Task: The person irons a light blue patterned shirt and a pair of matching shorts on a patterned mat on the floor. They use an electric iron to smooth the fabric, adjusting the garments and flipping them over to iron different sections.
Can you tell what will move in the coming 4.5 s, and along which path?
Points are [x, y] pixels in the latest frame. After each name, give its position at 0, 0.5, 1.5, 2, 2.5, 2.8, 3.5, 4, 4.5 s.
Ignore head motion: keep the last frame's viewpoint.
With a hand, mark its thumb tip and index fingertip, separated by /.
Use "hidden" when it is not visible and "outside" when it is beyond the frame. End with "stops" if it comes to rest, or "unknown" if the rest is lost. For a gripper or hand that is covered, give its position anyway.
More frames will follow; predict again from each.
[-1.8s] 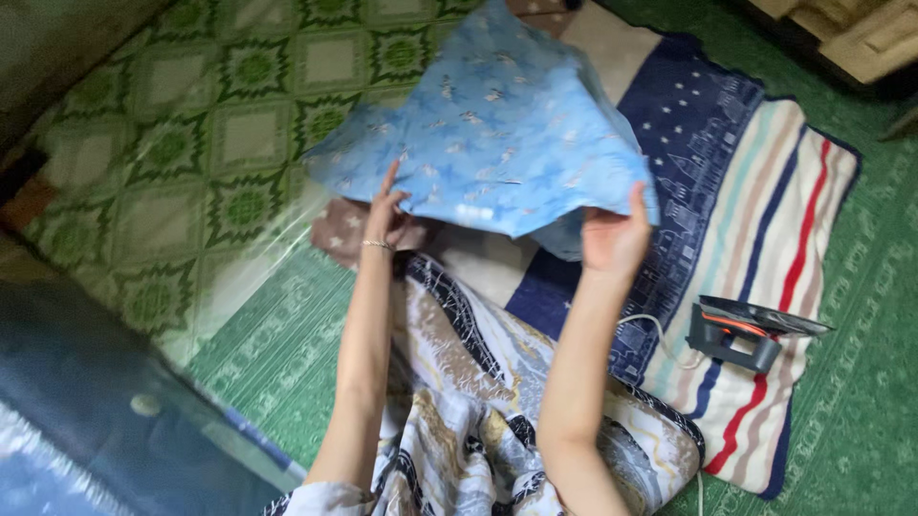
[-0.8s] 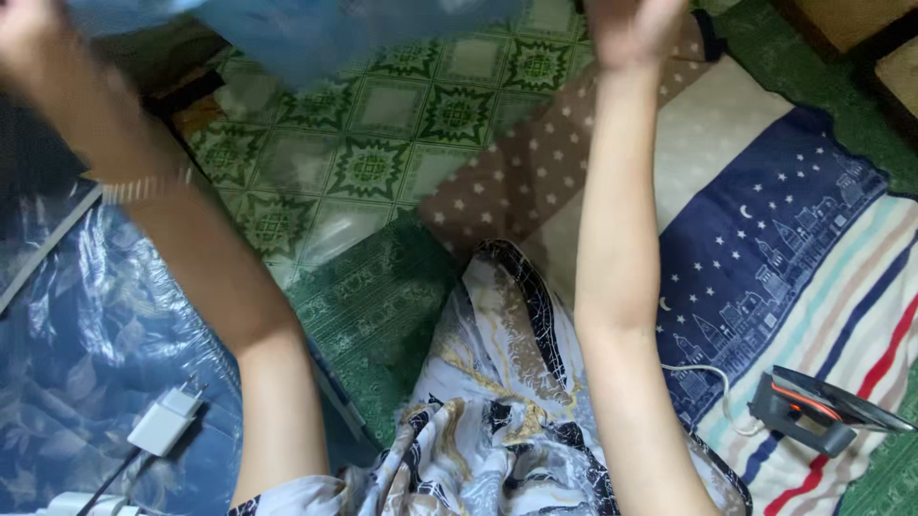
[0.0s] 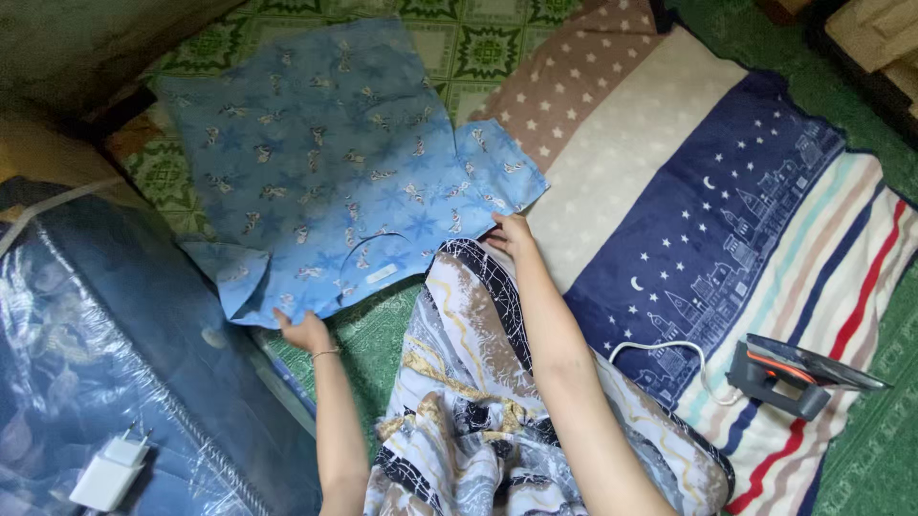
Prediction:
light blue patterned shirt: [330, 172] [337, 171] [331, 154] [315, 144] outside [290, 80] [306, 130] [407, 175] [407, 175]
left hand: [305, 304]/[266, 302] [292, 310]/[243, 317] [278, 283]/[242, 270] [111, 162]/[51, 135] [132, 78]/[76, 41] [136, 165]/[87, 141] [222, 230]/[183, 233] [550, 246]/[550, 214] [821, 477]/[874, 467]
right hand: [490, 210]/[490, 209] [489, 219]/[487, 224] [465, 174]/[468, 173] [598, 126]/[574, 114] outside [534, 150]/[520, 142] [456, 238]/[456, 247] [572, 271]/[566, 266] outside

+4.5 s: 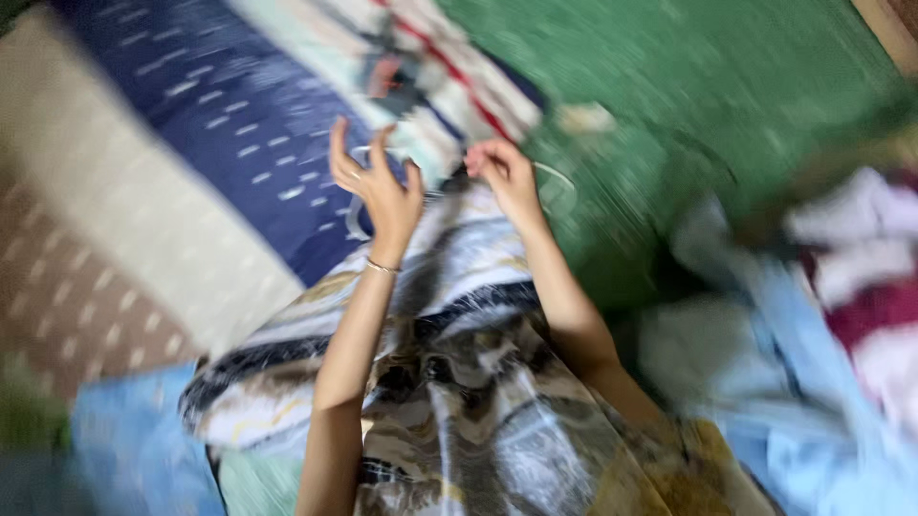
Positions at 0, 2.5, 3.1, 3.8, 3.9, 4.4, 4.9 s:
light blue patterned pants: [803, 416] outside [231, 280] [140, 317] [131, 339] [169, 328] [207, 310]
left hand: [407, 165]/[389, 131] outside [205, 305]/[189, 296] [289, 234]/[268, 230] [286, 239]/[276, 235] [299, 281]/[291, 275] [339, 267]/[321, 254]

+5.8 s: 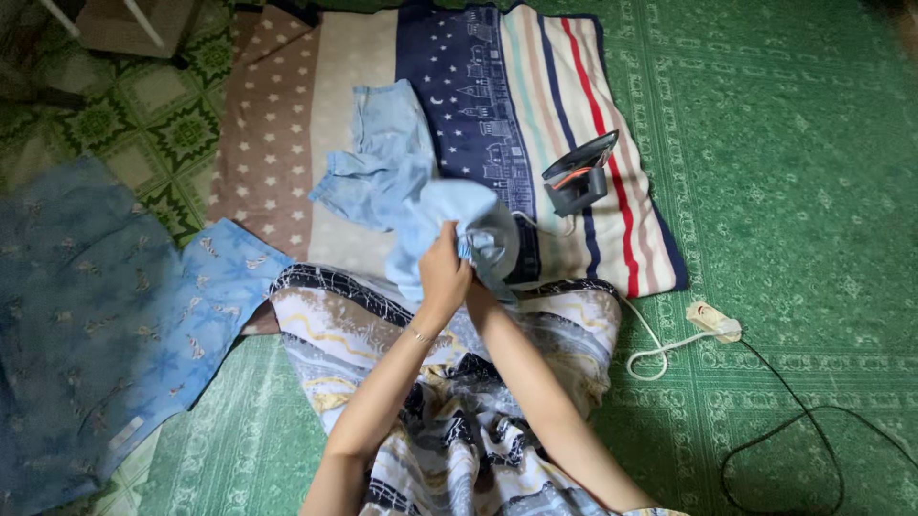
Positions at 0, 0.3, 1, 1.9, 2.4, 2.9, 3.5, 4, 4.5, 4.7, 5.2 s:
light blue patterned pants: [430, 208] [432, 237] [448, 241] [453, 227] [431, 241] [442, 224] [405, 182] [438, 164] [427, 185] [390, 204] [423, 250]
left hand: [465, 261]/[467, 225] [503, 330]/[524, 291] [507, 294]/[522, 263] [485, 260]/[489, 233] [273, 229]/[260, 210] [337, 230]/[330, 238] [390, 214]/[337, 197] [377, 263]/[386, 249] [240, 218]/[256, 212] [258, 191]/[271, 206] [497, 327]/[509, 306]
right hand: [440, 251]/[439, 245] [473, 275]/[474, 269] [481, 257]/[480, 250] [456, 244]/[451, 238] [571, 232]/[566, 223] [477, 142]/[502, 90] [436, 141]/[422, 142] [528, 79]/[508, 75] [588, 73]/[575, 71] [512, 113]/[524, 106] [460, 311]/[462, 306]

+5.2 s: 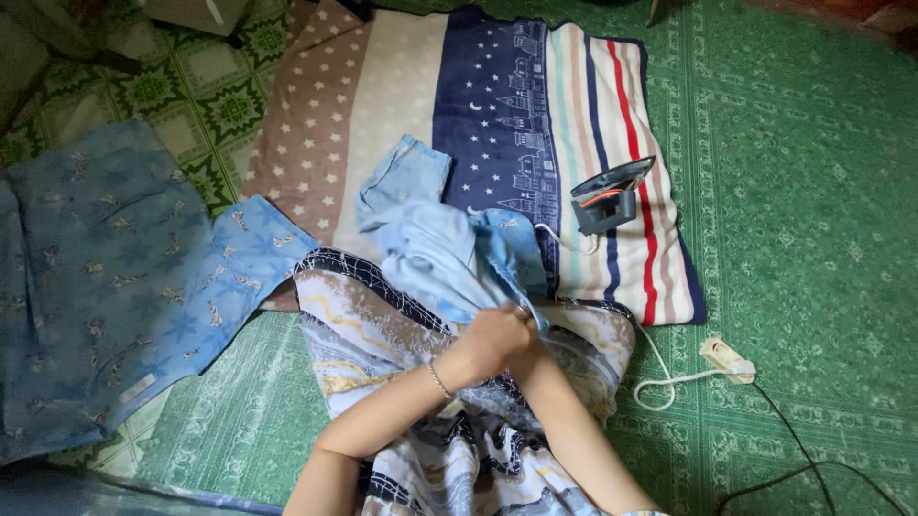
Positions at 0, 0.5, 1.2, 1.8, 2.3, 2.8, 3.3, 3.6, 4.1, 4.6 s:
light blue patterned pants: [448, 251] [453, 212] [478, 244] [485, 248] [437, 224] [420, 198] [440, 212] [471, 201] [483, 215] [480, 206]
left hand: [514, 335]/[528, 316] [488, 248]/[490, 223] [491, 239]/[488, 209] [481, 248]/[486, 229] [356, 180]/[352, 165] [165, 209]/[170, 207] [413, 181]/[418, 129] [399, 207]/[397, 180] [441, 190]/[425, 185] [451, 185]/[430, 154]
right hand: [475, 316]/[477, 312] [486, 261]/[488, 254] [507, 274]/[508, 264] [477, 259]/[476, 245] [490, 248]/[489, 237] [640, 95]/[652, 79] [423, 174]/[435, 127] [510, 135]/[521, 93] [505, 146]/[499, 115] [502, 138]/[507, 120]

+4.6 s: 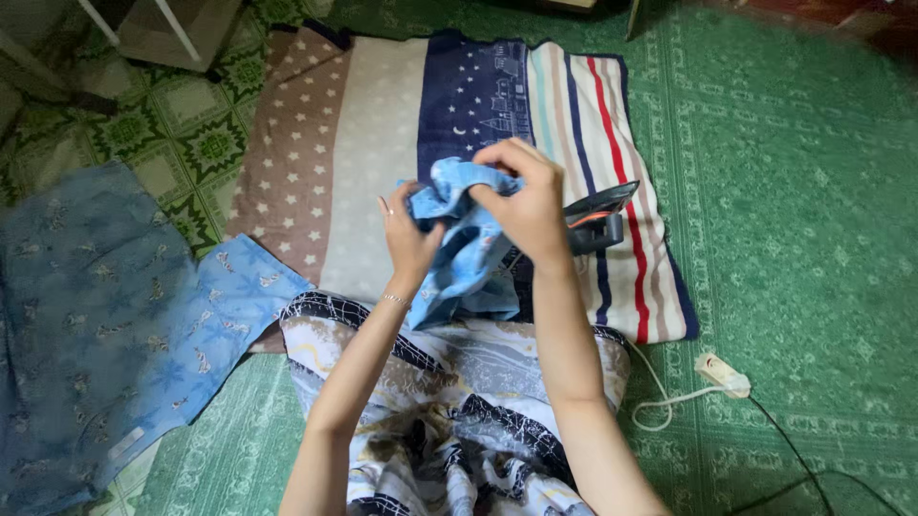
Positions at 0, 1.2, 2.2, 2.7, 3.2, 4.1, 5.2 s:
light blue patterned pants: [462, 241] [463, 184] [403, 41] [426, 211] [361, 116] [356, 178] [356, 178]
dark gray and orange electric iron: [598, 219] [598, 219] [598, 219] [598, 219] [598, 219] [598, 219] [628, 281]
left hand: [434, 216]/[412, 187] [275, 117]/[253, 87] [183, 32]/outside [293, 188]/[286, 157] [176, 160]/[182, 146] [515, 295]/[511, 273] [513, 305]/[521, 286]
right hand: [479, 178]/[483, 161] [676, 114]/[661, 87] [570, 191]/[562, 178] [517, 224]/[500, 206] [438, 225]/[435, 216] [569, 279]/[597, 283] [619, 313]/[608, 325]

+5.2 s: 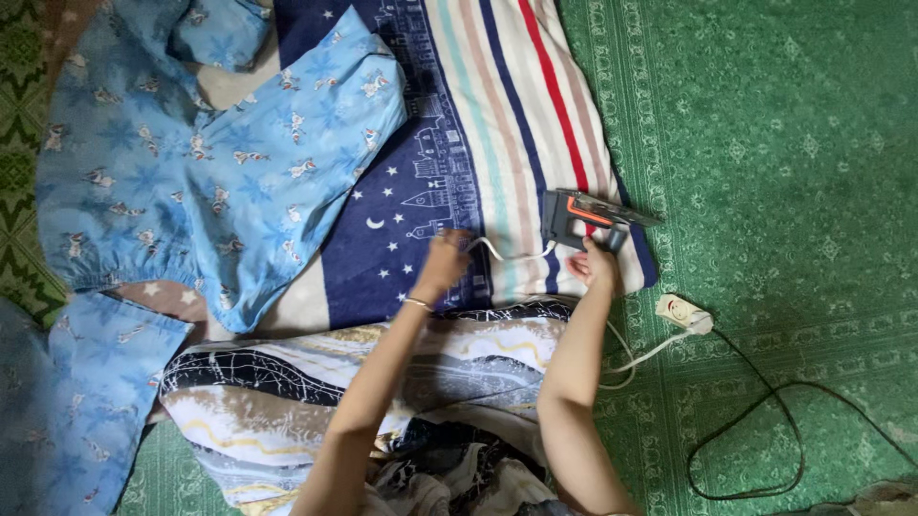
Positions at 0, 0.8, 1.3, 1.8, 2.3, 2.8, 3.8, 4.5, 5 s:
light blue patterned pants: [201, 172] [207, 177] [145, 226] [107, 242] [171, 246] [163, 225] [170, 208] [188, 193] [179, 186]
left hand: [461, 259]/[466, 236] [254, 295]/[243, 285] [86, 372]/[74, 367] [14, 410]/outside [117, 382]/[58, 381] [334, 204]/[338, 190] [382, 237]/[380, 222] [385, 188]/[382, 187] [405, 217]/[403, 210]
right hand: [582, 235]/[570, 251] [374, 136]/[365, 136] [480, 67]/[482, 65] [403, 76]/[393, 67] [468, 149]/[483, 149] [422, 212]/[431, 202] [446, 240]/[452, 216] [492, 188]/[499, 197] [434, 201]/[432, 198]

